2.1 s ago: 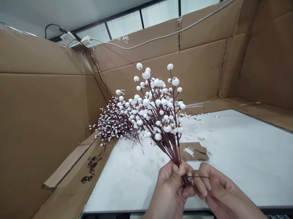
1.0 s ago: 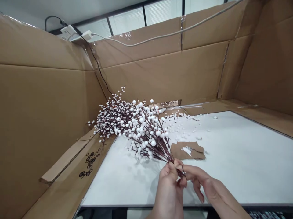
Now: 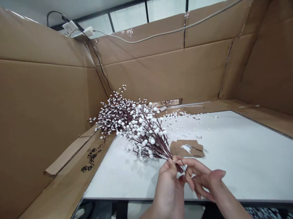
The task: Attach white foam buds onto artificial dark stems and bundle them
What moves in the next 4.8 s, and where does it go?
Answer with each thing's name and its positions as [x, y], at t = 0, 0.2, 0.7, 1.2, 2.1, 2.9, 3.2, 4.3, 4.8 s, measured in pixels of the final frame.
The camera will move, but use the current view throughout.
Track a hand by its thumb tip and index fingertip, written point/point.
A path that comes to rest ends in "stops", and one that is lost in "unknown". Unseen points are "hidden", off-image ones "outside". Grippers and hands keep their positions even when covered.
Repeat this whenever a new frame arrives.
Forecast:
bundle of dark stems with white buds: [151, 136] [150, 137] [149, 138] [150, 138] [152, 136] [158, 138] [163, 140] [151, 144] [151, 140]
black rubber band: [186, 170] [184, 170] [178, 171] [183, 179] [186, 181] [193, 180] [200, 183] hidden hidden
left hand: [178, 157]/[178, 163] [181, 164]/[176, 164] [183, 165]/[178, 162] [185, 162]/[184, 163] [189, 170]/[187, 165] [195, 175]/[192, 169] [202, 181]/[198, 175] [194, 166]/[189, 169] [189, 164]/[185, 166]
right hand: [221, 168]/[175, 165] [220, 176]/[173, 168] [206, 195]/[172, 172] [198, 198]/[177, 183] [205, 211]/[181, 185] [213, 197]/[196, 180] [224, 206]/[209, 189] [205, 182]/[201, 189] [193, 176]/[189, 185]

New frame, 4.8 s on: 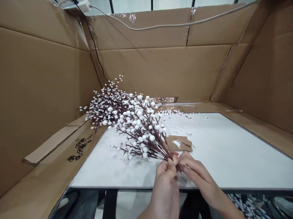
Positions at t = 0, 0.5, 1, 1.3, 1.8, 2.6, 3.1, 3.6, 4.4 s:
bundle of dark stems with white buds: [146, 133] [148, 137] [150, 139] [151, 138] [145, 136] [129, 143] [118, 155] [125, 152] [130, 148]
left hand: [180, 156]/[176, 158] [177, 160]/[179, 163] [184, 172]/[180, 179] [182, 170]/[177, 179] [179, 169]/[176, 179] [173, 165]/[171, 173] [175, 166]/[171, 170] [172, 164]/[169, 167] [173, 164]/[170, 165]
right hand: [182, 167]/[177, 175] [188, 166]/[175, 174] [178, 167]/[180, 182] [180, 163]/[181, 180] [190, 170]/[185, 175] [177, 169]/[182, 180] [179, 180]/[176, 179] [190, 192]/[176, 177] [185, 202]/[178, 173]

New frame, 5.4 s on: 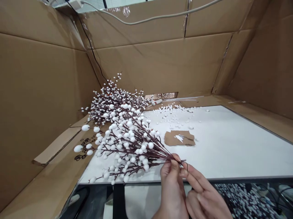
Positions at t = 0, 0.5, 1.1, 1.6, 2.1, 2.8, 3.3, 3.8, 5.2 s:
bundle of dark stems with white buds: [130, 145] [125, 156] [136, 150] [137, 149] [141, 146] [137, 148] [143, 153] [141, 149] [136, 152]
left hand: [178, 156]/[178, 161] [180, 164]/[182, 165] [178, 159]/[182, 158] [176, 156]/[182, 157] [178, 168]/[187, 171] [168, 165]/[180, 163] [146, 125]/[148, 117] [167, 152]/[164, 159] [161, 148]/[162, 159]

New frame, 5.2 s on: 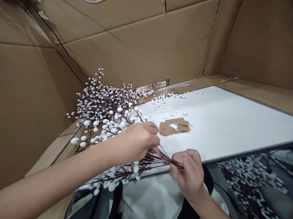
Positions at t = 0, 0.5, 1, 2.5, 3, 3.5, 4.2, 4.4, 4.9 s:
bundle of dark stems with white buds: [125, 151] [125, 150] [126, 149] [132, 145] [131, 147] [129, 148] [125, 149] [126, 149] [128, 147]
left hand: [152, 142]/[154, 153] [161, 147]/[159, 155] [160, 150]/[156, 158] [152, 183]/[158, 170] [159, 168]/[160, 164] [161, 171]/[163, 171] [168, 159]/[173, 170] [166, 159]/[173, 172] [173, 158]/[176, 166]
right hand: [171, 163]/[172, 166] [173, 165]/[173, 168] [173, 165]/[173, 166] [174, 159]/[174, 162] [173, 162]/[174, 165] [173, 161]/[175, 166] [171, 161]/[175, 171] [169, 159]/[174, 170] [171, 157]/[174, 166]

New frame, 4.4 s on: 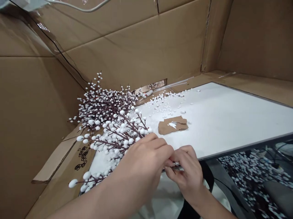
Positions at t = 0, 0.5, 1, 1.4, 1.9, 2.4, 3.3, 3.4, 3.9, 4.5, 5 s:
bundle of dark stems with white buds: [124, 149] [125, 147] [128, 143] [126, 143] [128, 147] [125, 143] [115, 141] [109, 140] [104, 166] [109, 186] [101, 198]
black rubber band: hidden hidden hidden hidden hidden hidden hidden [156, 146] [166, 131] [170, 137] [165, 155]
left hand: [161, 157]/[168, 169] [169, 155]/[171, 163] [169, 150]/[176, 162] [171, 148]/[175, 159] [170, 142]/[177, 147] [163, 171]/[161, 154] [148, 143]/[147, 149] [148, 141]/[146, 145] [161, 132]/[153, 140] [160, 131]/[155, 143] [154, 161]/[149, 177]
right hand: [165, 157]/[170, 167] [167, 155]/[170, 163] [168, 154]/[168, 158] [166, 153]/[166, 155] [167, 153]/[168, 155] [161, 158]/[167, 165] [157, 154]/[158, 158] [158, 152]/[156, 151] [170, 142]/[164, 138] [187, 136]/[173, 133] [200, 156]/[179, 150]

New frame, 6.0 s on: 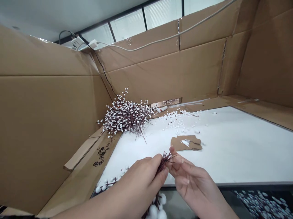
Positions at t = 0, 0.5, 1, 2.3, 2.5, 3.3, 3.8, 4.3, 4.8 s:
bundle of dark stems with white buds: [135, 192] [131, 193] [119, 191] [119, 179] [119, 181] [117, 188] stops
black rubber band: [174, 163] [170, 162] [171, 168] [171, 159] [172, 161] [172, 171] hidden hidden hidden
left hand: [167, 165]/[164, 176] [166, 172]/[160, 180] [158, 179]/[161, 183] [153, 180]/[161, 171] [152, 184]/[161, 171] [160, 178]/[161, 185] [163, 194]/[166, 191] [161, 186]/[163, 188] [152, 200]/[161, 189]
right hand: [180, 161]/[174, 148] [200, 148]/[177, 154] [195, 154]/[182, 151] [190, 160]/[182, 143] [195, 161]/[182, 144] [174, 165]/[172, 161] [184, 175]/[184, 181] [181, 173]/[185, 181] [179, 178]/[181, 186]

